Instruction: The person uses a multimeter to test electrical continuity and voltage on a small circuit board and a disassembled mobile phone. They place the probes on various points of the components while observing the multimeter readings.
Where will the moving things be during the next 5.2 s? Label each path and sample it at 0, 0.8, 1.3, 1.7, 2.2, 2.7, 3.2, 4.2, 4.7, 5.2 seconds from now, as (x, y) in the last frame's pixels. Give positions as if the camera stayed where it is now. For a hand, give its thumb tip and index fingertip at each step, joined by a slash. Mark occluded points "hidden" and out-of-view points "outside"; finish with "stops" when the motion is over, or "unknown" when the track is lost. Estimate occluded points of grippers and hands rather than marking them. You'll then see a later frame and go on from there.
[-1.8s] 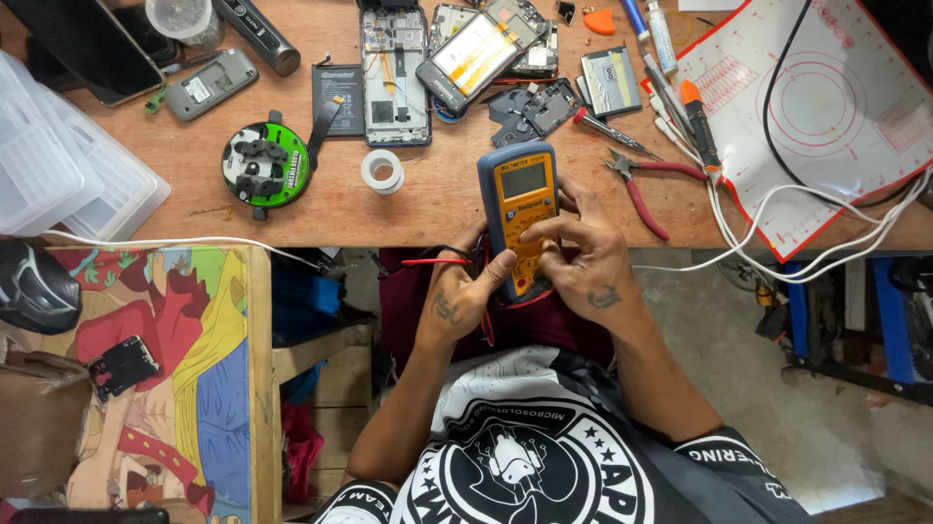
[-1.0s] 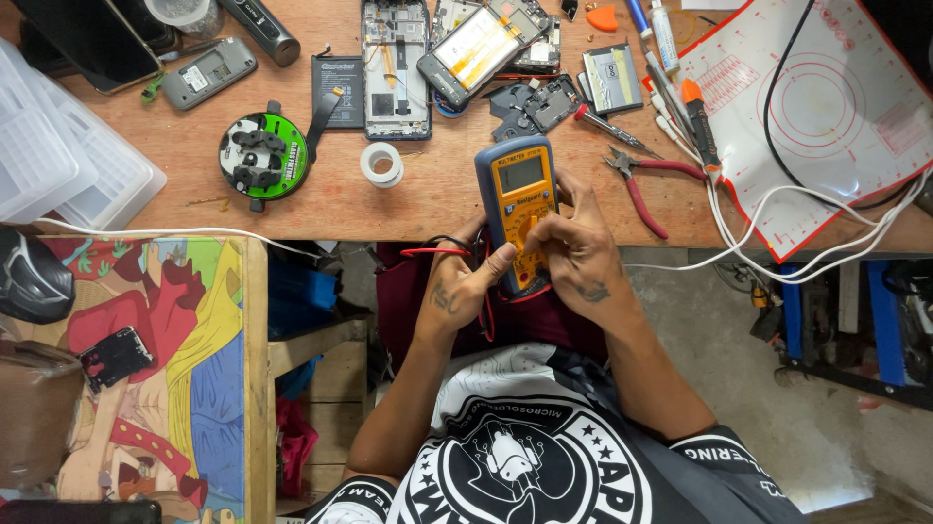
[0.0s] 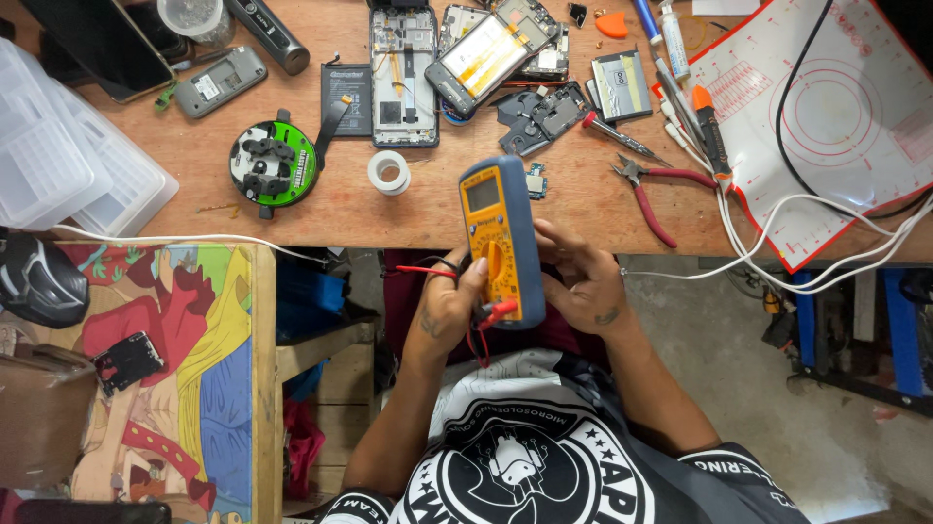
yellow and blue multimeter: (500, 242) (491, 244) (471, 222) (431, 207) (406, 206) (426, 203) (403, 142) (405, 160) stops
red test probe with lead: (426, 271) (421, 271) (354, 285) (382, 334) (377, 362) (388, 334) (384, 349) (425, 294) (423, 318) (428, 330)
black test probe with lead: hidden hidden (356, 273) (383, 319) (382, 339) (388, 322) (383, 335) (411, 337) (426, 338) (401, 331)
small white plastic spool: (388, 172) (388, 172) (388, 172) (388, 172) (335, 178) stops
left hand: (480, 262)/(502, 250) (467, 261)/(493, 234) (401, 248)/(401, 227) (391, 305)/(379, 273) (409, 319)/(376, 293) (446, 294)/(395, 269) (399, 311)/(353, 283) (491, 374)/(484, 336) (453, 339)/(457, 336) (483, 365)/(482, 349)
right hand: (533, 281)/(542, 223) (540, 291)/(525, 229) (491, 240)/(498, 180) (459, 212)/(459, 164) (439, 210)/(419, 165) (465, 212)/(444, 174) (435, 157)/(418, 116) (422, 364)/(417, 342) (441, 324)/(426, 311) (443, 338)/(425, 324)

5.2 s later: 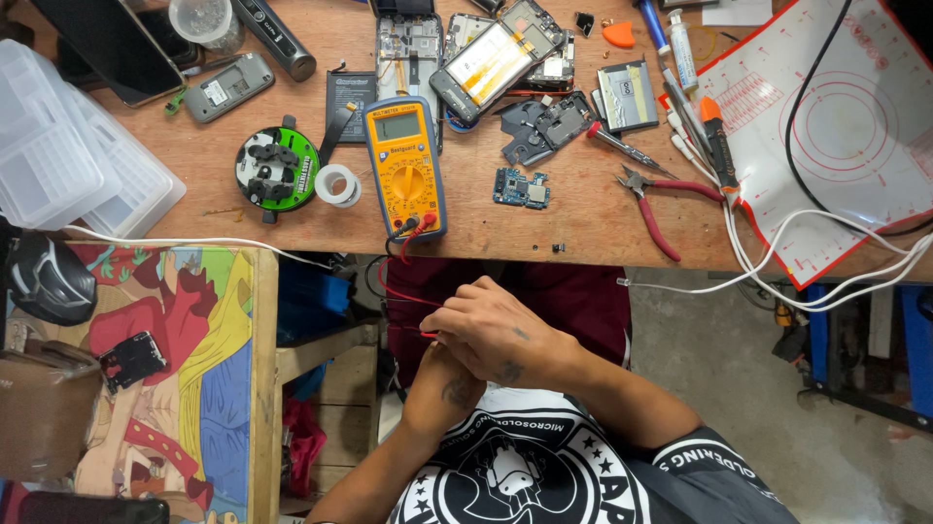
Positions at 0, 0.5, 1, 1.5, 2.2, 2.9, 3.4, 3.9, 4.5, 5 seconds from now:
red test probe with lead: (429, 333) (435, 317) (564, 201) (323, 345) (405, 269) (442, 242) (461, 239) (458, 236) (464, 234) (497, 276)
black test probe with lead: (402, 333) (379, 326) (359, 320) (376, 296) (552, 241) (652, 252) (577, 233) (584, 222) (587, 228) (566, 306)
left hand: (484, 369)/(483, 352) (442, 353)/(395, 301) (364, 316)/(360, 317) (347, 295)/(362, 277) (466, 239)/(484, 205) (488, 212)/(488, 189) (497, 211)/(492, 199) (494, 211)/(486, 197) (497, 209)/(494, 194) (521, 266)/(521, 226)
right hand: (442, 341)/(425, 328) (454, 306)/(438, 308) (589, 187)/(585, 184) (582, 317)/(550, 296) (534, 255)/(532, 244) (644, 223)/(590, 200) (531, 211)/(547, 171) (550, 195)/(553, 162) (549, 206)/(561, 165) (497, 287)/(514, 254)

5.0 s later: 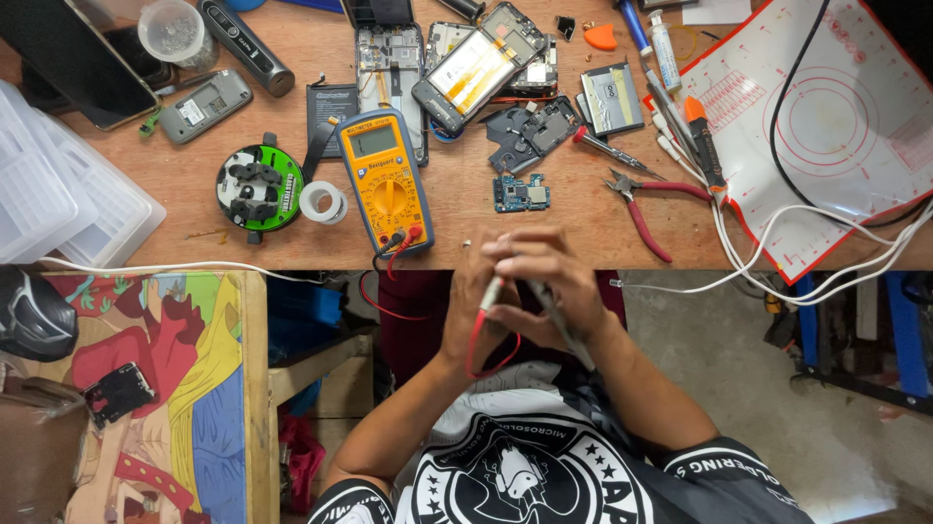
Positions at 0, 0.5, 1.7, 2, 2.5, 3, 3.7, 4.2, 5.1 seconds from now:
red test probe with lead: (491, 291) (491, 304) (641, 257) (643, 246) (623, 213) (615, 214) stops
black test probe with lead: (561, 320) (577, 326) (455, 240) (453, 251) (460, 243) (457, 258) (468, 258) stops
left hand: (514, 279)/(513, 240) (525, 329)/(553, 318) (458, 245)/(468, 212) (477, 238)/(471, 224) (478, 238)/(485, 226) (490, 240)/(476, 235) (498, 237)/(484, 235) stops
right hand: (492, 303)/(507, 269) (539, 308)/(523, 261) (720, 265)/(623, 228) (635, 215)/(609, 221) (583, 196)/(579, 186) (574, 198)/(584, 202) stops

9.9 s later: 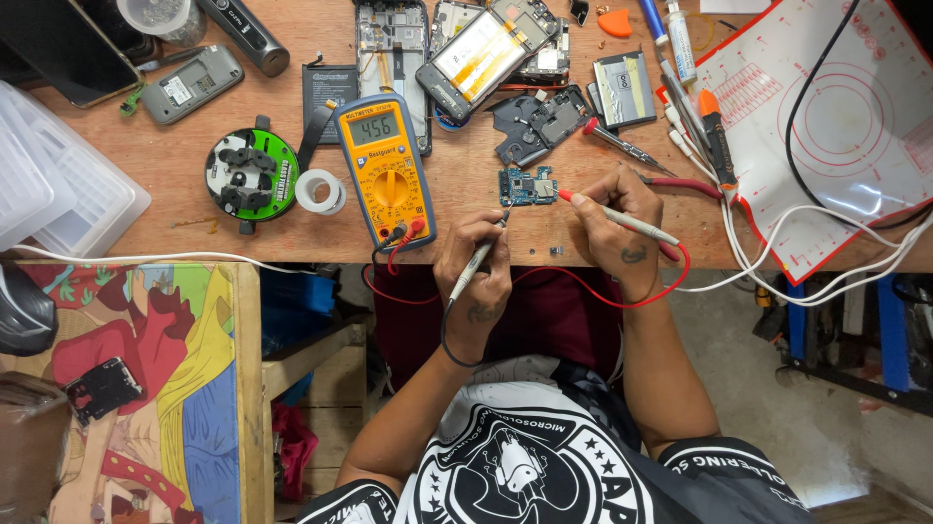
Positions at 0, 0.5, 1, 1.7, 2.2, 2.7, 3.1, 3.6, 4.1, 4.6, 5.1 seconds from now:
red test probe with lead: (620, 217) (619, 217) (619, 215) (621, 217) (579, 199) (601, 196) (658, 150) (608, 193) (573, 251) (585, 256) (531, 261)
black test probe with lead: (478, 258) (478, 257) (473, 251) (470, 254) (463, 260) (464, 260) (464, 262) (466, 262) (487, 277) (575, 277) (530, 286)
small blue circuit board: (528, 186) (528, 186) (528, 186) (528, 186) (528, 187) (541, 190) (591, 139) (554, 194) stops
left hand: (505, 233)/(494, 231) (505, 234)/(494, 232) (502, 229)/(491, 230) (500, 229)/(489, 225) (492, 234)/(481, 228) (492, 233)/(479, 228) (491, 236)/(481, 230) (490, 238)/(481, 230) (512, 246)/(499, 230) (395, 225)/(396, 207) (398, 202)/(386, 196)
right hand: (578, 195)/(589, 200) (578, 196)/(589, 202) (579, 194)/(590, 201) (583, 193)/(592, 198) (538, 212)/(555, 173) (549, 212)/(575, 174) (598, 160)/(623, 122) (569, 211)/(583, 173) (533, 251)/(537, 224) (546, 246)/(558, 237) (504, 246)/(502, 238)

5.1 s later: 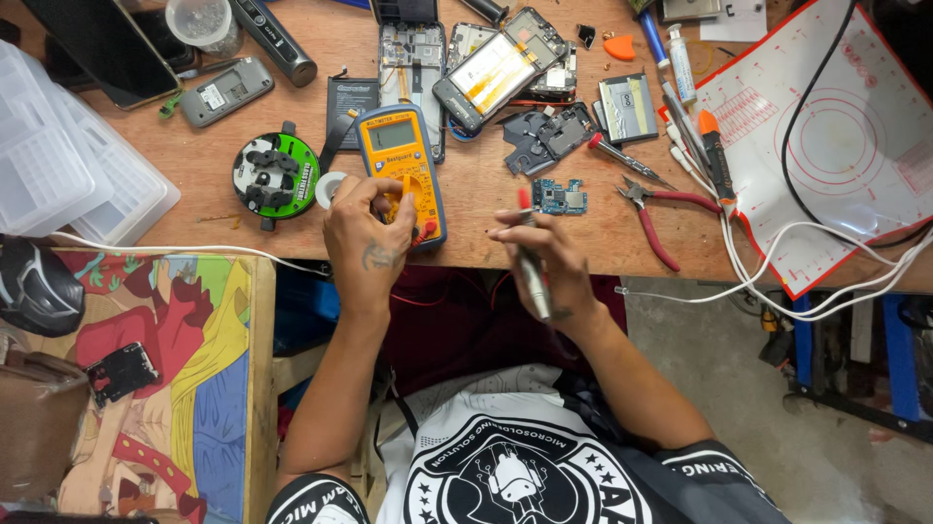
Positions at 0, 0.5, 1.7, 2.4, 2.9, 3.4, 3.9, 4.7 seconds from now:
red test probe with lead: (532, 255) (437, 189) (423, 196) (497, 205) (426, 197) (437, 181) (442, 192) (642, 225)
black test probe with lead: (531, 279) (441, 218) (415, 226) (484, 218) (420, 193) (420, 187) (421, 196) (647, 239)
left hand: (407, 197)/(396, 192) (402, 198)/(400, 183) (456, 234)/(377, 202) (454, 236)/(376, 200) (457, 231)/(373, 202) (460, 231)/(374, 201) (455, 236)/(374, 202) (537, 119)/(489, 51)
right hand: (507, 242)/(505, 232) (425, 197)/(413, 174) (403, 198)/(415, 182) (447, 191)/(464, 180) (405, 199)/(420, 186) (413, 195)/(420, 187) (428, 202)/(418, 180) (670, 201)/(613, 182)

